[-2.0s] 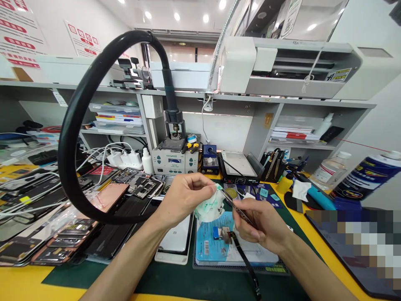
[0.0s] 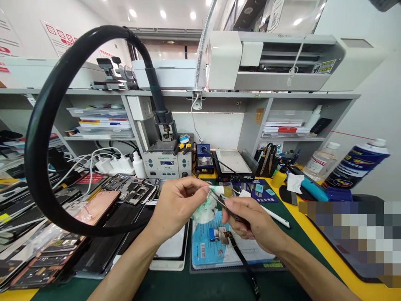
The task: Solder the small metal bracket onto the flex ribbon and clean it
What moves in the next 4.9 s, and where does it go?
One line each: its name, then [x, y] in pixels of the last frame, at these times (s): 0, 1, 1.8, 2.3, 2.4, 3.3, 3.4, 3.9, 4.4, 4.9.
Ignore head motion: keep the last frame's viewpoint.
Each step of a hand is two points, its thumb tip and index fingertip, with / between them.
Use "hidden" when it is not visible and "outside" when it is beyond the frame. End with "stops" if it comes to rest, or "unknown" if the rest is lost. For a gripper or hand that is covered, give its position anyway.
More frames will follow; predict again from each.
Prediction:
green-stained white wipe: [206, 207] [204, 211] [206, 208] [208, 206] [208, 206] [206, 207] [206, 208] [207, 199] [213, 204] [213, 204]
metal tweezers: [229, 211] [232, 210] [234, 205] [234, 206] [234, 206] [230, 204] [230, 204] [234, 201] stops
left hand: [211, 186]/[211, 193] [212, 191]/[215, 186] [212, 191]/[212, 188] [207, 195]/[213, 188] [209, 194]/[214, 188] [206, 196]/[207, 203] [204, 195]/[205, 201] [205, 186]/[208, 190] [209, 190]/[213, 192] [212, 189]/[212, 194]
right hand: [226, 198]/[226, 223] [228, 197]/[228, 222] [226, 204]/[229, 214] [227, 204]/[229, 210] [227, 204]/[230, 210] [225, 205]/[228, 208] [226, 204]/[228, 208] [230, 201]/[233, 205] stops

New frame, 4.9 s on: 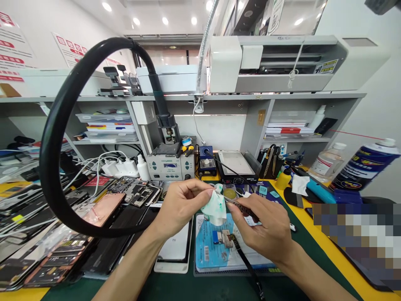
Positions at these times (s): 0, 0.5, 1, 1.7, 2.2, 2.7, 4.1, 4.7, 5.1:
green-stained white wipe: [216, 207] [205, 216] [203, 216] [197, 198] [219, 198] [233, 215] [222, 214] [220, 204] [220, 204]
metal tweezers: [238, 206] [231, 211] [229, 211] [234, 200] [250, 190] [252, 190] [247, 189] [253, 188] [254, 190]
left hand: [214, 192]/[215, 196] [205, 205]/[203, 206] [204, 207]/[201, 208] [197, 190]/[193, 195] [213, 186]/[215, 190] [229, 204]/[233, 207] [221, 190]/[216, 194] [214, 187]/[211, 189] [213, 186]/[210, 188]
right hand: [232, 206]/[234, 207] [226, 212]/[231, 214] [225, 212]/[232, 217] [232, 206]/[238, 213] [240, 189]/[240, 205] [237, 195]/[244, 201] [237, 196]/[242, 200] [237, 203]/[242, 198] [238, 204]/[245, 199]

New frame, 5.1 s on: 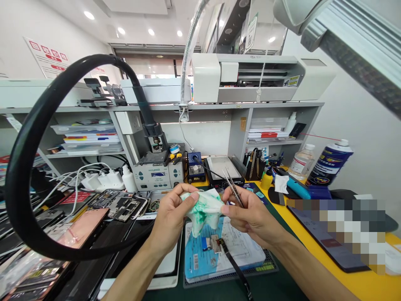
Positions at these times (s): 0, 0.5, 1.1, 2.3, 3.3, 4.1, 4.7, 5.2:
green-stained white wipe: [205, 210] [208, 237] [210, 221] [198, 209] [194, 202] [198, 204] [199, 206] [202, 205]
metal tweezers: [235, 193] [231, 199] [231, 196] [221, 207] [223, 209] [223, 208] [221, 209] [221, 214]
left hand: [198, 192]/[196, 194] [216, 202]/[223, 232] [213, 205]/[210, 219] [197, 196]/[195, 199] [185, 189]/[185, 190] [194, 188]/[198, 194] [199, 195]/[200, 201] [200, 193]/[201, 200]
right hand: [221, 207]/[228, 202] [221, 218]/[218, 205] [220, 211]/[219, 203] [218, 208]/[218, 213] [219, 206]/[220, 222] [218, 210]/[219, 208] [215, 211]/[216, 209] [215, 203]/[217, 223]

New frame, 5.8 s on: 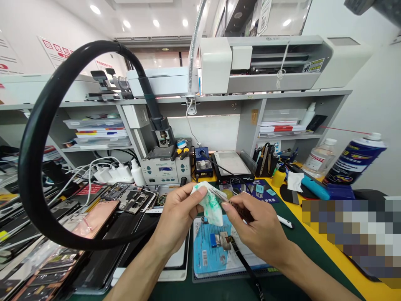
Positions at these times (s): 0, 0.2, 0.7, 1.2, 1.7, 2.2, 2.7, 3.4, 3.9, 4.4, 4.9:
green-stained white wipe: [212, 203] [212, 203] [214, 206] [201, 193] [215, 211] [214, 211] [216, 209] [210, 206] [205, 200] [188, 186] [202, 193]
metal tweezers: [233, 206] [233, 206] [234, 206] [230, 204] [234, 206] [232, 207] [235, 207] [231, 207] [228, 204] [226, 201] [242, 204]
left hand: [208, 186]/[212, 194] [208, 188]/[212, 194] [216, 194]/[215, 199] [200, 180]/[201, 187] [221, 200]/[217, 206] [217, 196]/[213, 207] [221, 195]/[220, 205] [214, 194]/[216, 201] [207, 189]/[209, 195] [191, 179]/[191, 182] [204, 186]/[205, 189]
right hand: [226, 206]/[229, 212] [226, 206]/[229, 210] [227, 206]/[229, 209] [226, 206]/[228, 210] [227, 207]/[229, 210] [225, 207]/[227, 211] [227, 205]/[230, 212] [224, 208]/[225, 209] [223, 207]/[226, 215] [226, 203]/[233, 218] [237, 190]/[237, 211]

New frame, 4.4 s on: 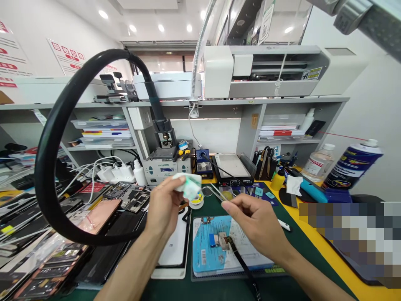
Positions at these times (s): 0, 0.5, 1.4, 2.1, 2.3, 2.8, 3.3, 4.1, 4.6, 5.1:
green-stained white wipe: [190, 186] [203, 193] [208, 206] [214, 207] [219, 207] [217, 209] [214, 211] stops
metal tweezers: [226, 201] [241, 204] [248, 194] [248, 190] [250, 190] [245, 193] [229, 200] [227, 209] [230, 204] [231, 204]
left hand: [193, 180]/[193, 182] [205, 186]/[206, 189] [204, 203]/[213, 203] [210, 201]/[215, 201] [209, 201]/[218, 205] [210, 206]/[211, 213] [219, 195]/[218, 194] [211, 188]/[208, 193] [210, 188]/[209, 193] [208, 185]/[213, 192]
right hand: [225, 203]/[232, 219] [236, 191]/[236, 211] [244, 182]/[242, 199] [246, 182]/[243, 199] [247, 182]/[244, 199] [243, 183]/[241, 200] [225, 200]/[226, 210] [223, 205]/[222, 217] [228, 199]/[230, 214] [231, 200]/[233, 216]

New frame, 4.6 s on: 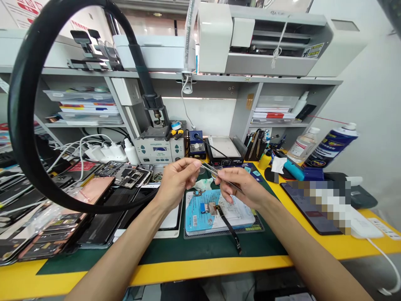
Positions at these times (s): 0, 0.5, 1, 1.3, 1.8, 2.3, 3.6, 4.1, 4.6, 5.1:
metal tweezers: [219, 176] [220, 176] [221, 176] [222, 181] [223, 183] [213, 172] [222, 170] [227, 166] [238, 163] [238, 162]
left hand: [201, 162]/[200, 167] [199, 158]/[204, 166] [203, 165]/[205, 162] [207, 168]/[205, 170] [203, 164]/[204, 173] [193, 159]/[192, 167] [194, 162]/[195, 166] [208, 180]/[206, 183] [205, 211]/[207, 206] [202, 213]/[209, 205]
right hand: [218, 172]/[218, 185] [220, 172]/[221, 186] [222, 173]/[223, 186] [221, 175]/[221, 190] [219, 175]/[219, 190] [216, 175]/[214, 181] [220, 167]/[220, 172] [223, 158]/[226, 167] [231, 154]/[231, 162] [233, 154]/[232, 163]

